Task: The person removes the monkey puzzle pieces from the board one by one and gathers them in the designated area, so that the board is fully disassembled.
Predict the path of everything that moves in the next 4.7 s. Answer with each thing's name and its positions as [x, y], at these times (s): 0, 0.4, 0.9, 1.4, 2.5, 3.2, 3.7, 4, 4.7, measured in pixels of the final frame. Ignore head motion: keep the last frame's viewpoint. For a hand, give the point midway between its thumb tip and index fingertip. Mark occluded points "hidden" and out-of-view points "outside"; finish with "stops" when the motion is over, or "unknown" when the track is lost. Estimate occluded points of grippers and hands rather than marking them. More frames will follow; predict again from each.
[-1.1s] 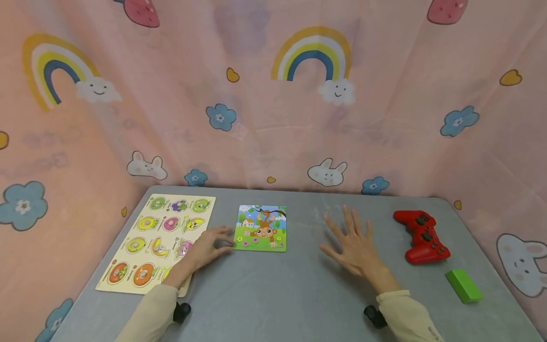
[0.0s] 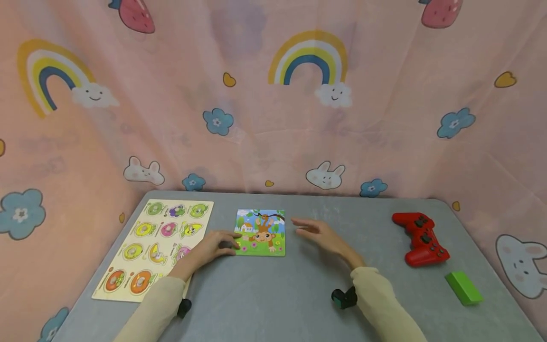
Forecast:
right hand: [302, 225] [289, 224] [270, 216] [264, 214] [259, 219] stops

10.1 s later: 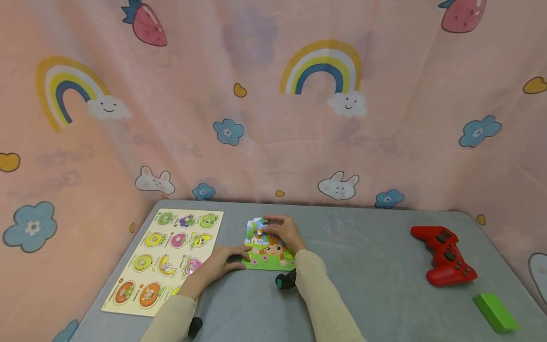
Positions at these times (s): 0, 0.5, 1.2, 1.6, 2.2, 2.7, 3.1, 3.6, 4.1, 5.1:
blue and green jigsaw corner piece: [257, 225] [266, 226] [284, 227] [296, 228] [307, 228] [308, 228] [308, 228] [308, 229] [308, 229] hidden
right hand: [271, 222] [278, 224] [295, 226] [308, 226] [319, 225] [319, 226] [320, 227] [320, 227] [322, 223] [298, 222]

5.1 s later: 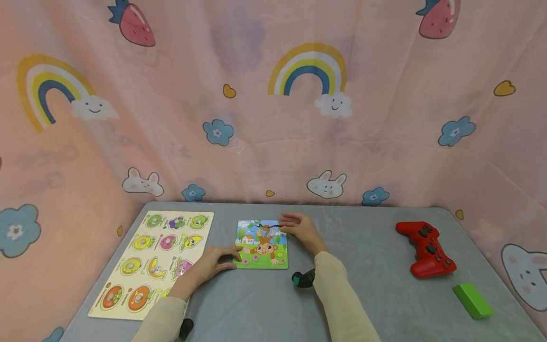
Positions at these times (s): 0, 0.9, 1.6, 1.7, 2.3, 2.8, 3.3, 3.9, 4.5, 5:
right hand: [288, 221] [274, 225] [274, 228] [274, 228] [274, 228] [272, 228] [267, 227] stops

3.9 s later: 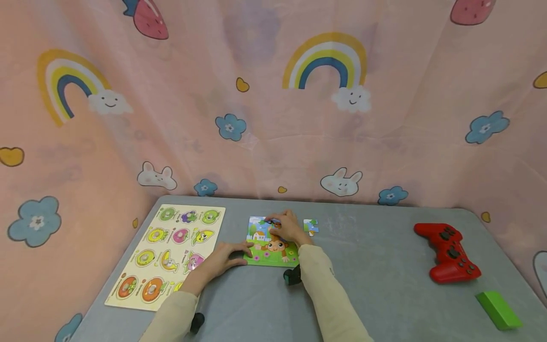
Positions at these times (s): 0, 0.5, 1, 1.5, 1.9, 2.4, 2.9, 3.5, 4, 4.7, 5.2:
right hand: [275, 225] [274, 226] [275, 226] [281, 225] [283, 225] stops

